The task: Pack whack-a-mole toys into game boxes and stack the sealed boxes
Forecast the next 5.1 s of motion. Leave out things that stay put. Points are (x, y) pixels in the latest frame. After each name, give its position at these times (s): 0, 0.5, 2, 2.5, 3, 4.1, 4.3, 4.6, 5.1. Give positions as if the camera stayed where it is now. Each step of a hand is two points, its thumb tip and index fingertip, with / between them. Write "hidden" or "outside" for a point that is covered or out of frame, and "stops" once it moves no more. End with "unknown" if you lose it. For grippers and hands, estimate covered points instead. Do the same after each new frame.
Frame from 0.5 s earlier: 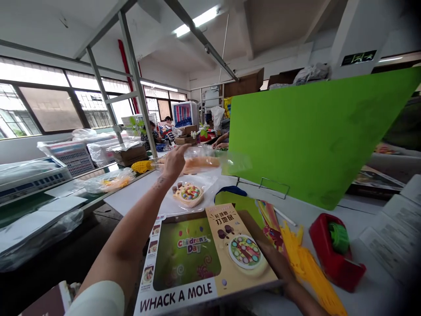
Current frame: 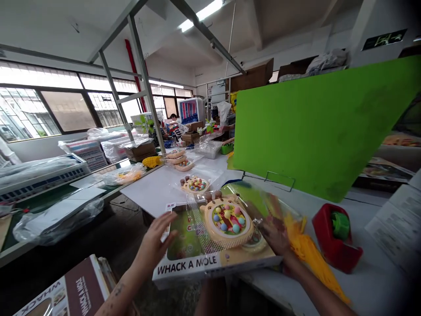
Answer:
whack-a-mole game box: (214, 246) (213, 244) hidden (191, 246) (217, 248) (222, 270) (217, 269) (213, 272) (207, 278)
whack-a-mole toy in clear tray: (227, 221) (226, 222) (255, 211) (237, 210) (241, 207) (220, 275) (216, 274) (211, 279) outside
left hand: (178, 232)/(176, 216) (172, 241)/(178, 246) unknown
right hand: (256, 228)/(254, 229) (306, 277)/(314, 281) (273, 246)/(265, 249) (270, 247)/(252, 238) (260, 248)/(270, 225) (266, 284)/(258, 246) (261, 275)/(260, 243) (252, 268)/(249, 241) (246, 264)/(246, 245)

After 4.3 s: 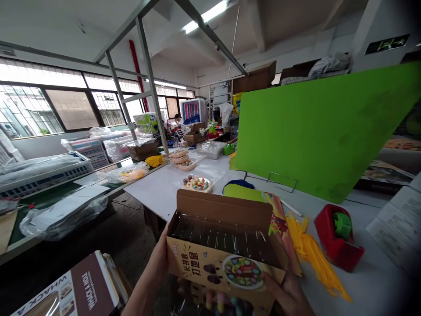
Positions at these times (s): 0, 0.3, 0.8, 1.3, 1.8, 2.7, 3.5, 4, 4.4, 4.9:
whack-a-mole game box: (224, 263) (219, 266) (215, 270) (217, 271) (219, 275) (225, 274) (227, 264) (226, 265) (226, 266) (229, 272)
whack-a-mole toy in clear tray: (222, 268) (218, 272) (218, 306) (216, 306) (217, 312) (223, 307) (238, 301) (236, 305) (235, 305) hidden
left hand: (171, 221)/(182, 222) (171, 229)/(178, 227) (172, 234)/(178, 224) (178, 240)/(186, 231) (190, 272)/(193, 230) (191, 262)/(199, 229) (224, 258)/(235, 249) (223, 259)/(234, 249) (222, 264)/(232, 251) (230, 262)/(237, 257)
right hand: (266, 269)/(264, 240) (257, 262)/(254, 238) (251, 258)/(252, 241) (259, 270)/(256, 243) (259, 279)/(250, 244) (262, 276)/(254, 244) (356, 241)/(354, 244) unknown

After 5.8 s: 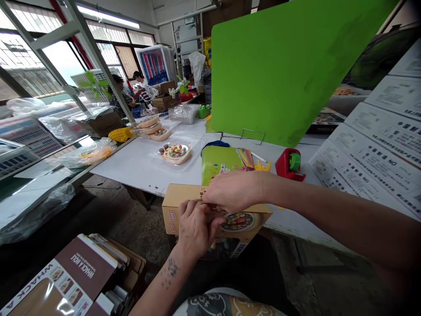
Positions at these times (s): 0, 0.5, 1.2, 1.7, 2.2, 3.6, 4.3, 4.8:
whack-a-mole game box: (216, 219) (214, 220) (215, 217) (214, 243) (223, 241) (228, 242) (228, 241) (228, 246)
yellow plastic handle: hidden hidden hidden hidden (285, 192) (235, 225) (238, 218) (197, 219)
left hand: (221, 215)/(213, 214) (219, 212)/(215, 205) unknown
right hand: (221, 210)/(221, 210) (216, 207)/(208, 183) (258, 237)/(242, 179) (279, 191)/(279, 189) (279, 190)/(281, 190) (244, 220)/(245, 229) (220, 216)/(216, 220) (199, 221)/(197, 221)

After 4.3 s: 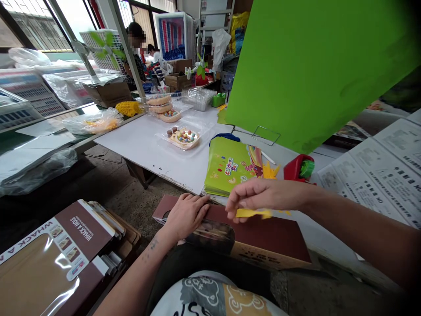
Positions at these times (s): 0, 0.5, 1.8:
yellow plastic handle: (253, 213) (203, 206) hidden
left hand: (208, 205)/(211, 195) (188, 190)/(185, 175) (194, 189)/(194, 176)
right hand: (234, 208)/(227, 211) (205, 208)/(201, 208) (209, 207)/(205, 209)

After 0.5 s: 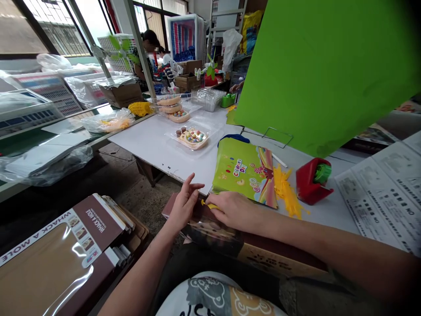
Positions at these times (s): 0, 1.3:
left hand: (197, 189)/(194, 174) (203, 188)/(203, 176)

